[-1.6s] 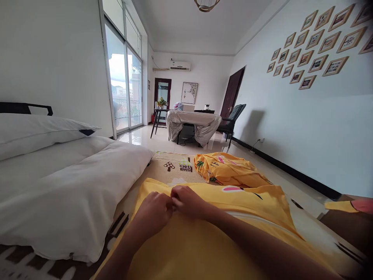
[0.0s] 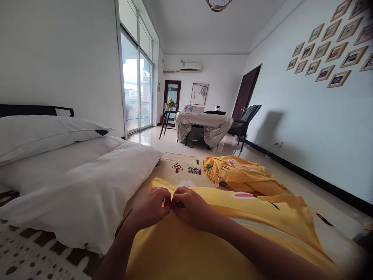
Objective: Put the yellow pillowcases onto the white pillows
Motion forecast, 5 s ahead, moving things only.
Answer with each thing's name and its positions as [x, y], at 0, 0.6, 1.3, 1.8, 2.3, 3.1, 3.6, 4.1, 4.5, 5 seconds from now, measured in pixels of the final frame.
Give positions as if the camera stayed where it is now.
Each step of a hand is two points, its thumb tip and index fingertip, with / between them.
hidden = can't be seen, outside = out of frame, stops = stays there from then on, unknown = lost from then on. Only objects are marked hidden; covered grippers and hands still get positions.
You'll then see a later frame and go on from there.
pillow in yellow pillowcase: [220, 241] [219, 240] [220, 240] [221, 240] [221, 240] [219, 240] [216, 237] [216, 237] [219, 240] [229, 244]
left hand: [168, 204]/[167, 209] [169, 205]/[169, 214] [164, 211]/[162, 216] [163, 207]/[164, 216] [162, 206]/[160, 211] [160, 208]/[159, 213] [162, 210]/[159, 214] [166, 212]/[158, 213] [171, 213]/[159, 216] [170, 220]/[171, 223]
right hand: [176, 207]/[171, 210] [176, 201]/[168, 206] [173, 210]/[174, 214] [174, 209]/[174, 213] [173, 210]/[173, 214] [191, 210]/[184, 210] [217, 218]/[216, 221] [236, 223]/[245, 232] [266, 234]/[271, 242] [306, 259]/[304, 264]

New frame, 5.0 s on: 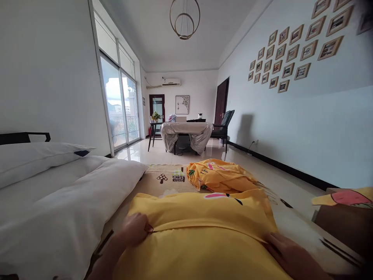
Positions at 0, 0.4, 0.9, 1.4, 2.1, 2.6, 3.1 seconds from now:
pillow in yellow pillowcase: [201, 243] [206, 237] [209, 236] [211, 233] [200, 229] [197, 233] [198, 235]
left hand: [146, 231]/[148, 234] [149, 234]/[152, 236] [147, 237]/[149, 243] [155, 219]/[153, 228] [174, 208]/[173, 203] [144, 210]/[146, 206] unknown
right hand: [263, 241]/[264, 246] [264, 236]/[260, 241] [269, 245]/[264, 247] [272, 234]/[265, 229] [217, 209]/[213, 201] [247, 214]/[242, 209] [255, 210]/[250, 210]

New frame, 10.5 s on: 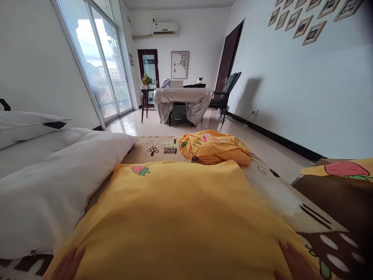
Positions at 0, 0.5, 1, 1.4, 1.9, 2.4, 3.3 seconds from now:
pillow in yellow pillowcase: [184, 222] [184, 213] [184, 200] [182, 204] [183, 209] [179, 205] [185, 219]

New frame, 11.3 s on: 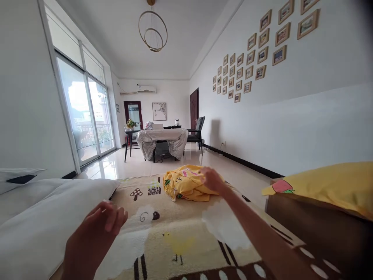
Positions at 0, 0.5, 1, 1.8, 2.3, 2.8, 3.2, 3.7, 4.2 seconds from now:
empty yellow pillowcase: [197, 195] [197, 196] [198, 194] [193, 235] [192, 233] [179, 228] [159, 218] [159, 223] [160, 224]
left hand: [106, 211]/[109, 211] [116, 208]/[116, 216] [125, 209]/[128, 215] [162, 241]/[163, 229] [155, 220]/[153, 230] [143, 210]/[140, 222] [110, 208]/[111, 215] [132, 208]/[130, 220] [128, 220]/[121, 229]
right hand: [200, 174]/[199, 169] [189, 198]/[188, 192] [185, 188]/[187, 187] [149, 267]/[151, 261] [165, 241]/[163, 220] [178, 223]/[169, 209] [190, 203]/[184, 200] [186, 209]/[178, 202] [186, 216]/[179, 211]

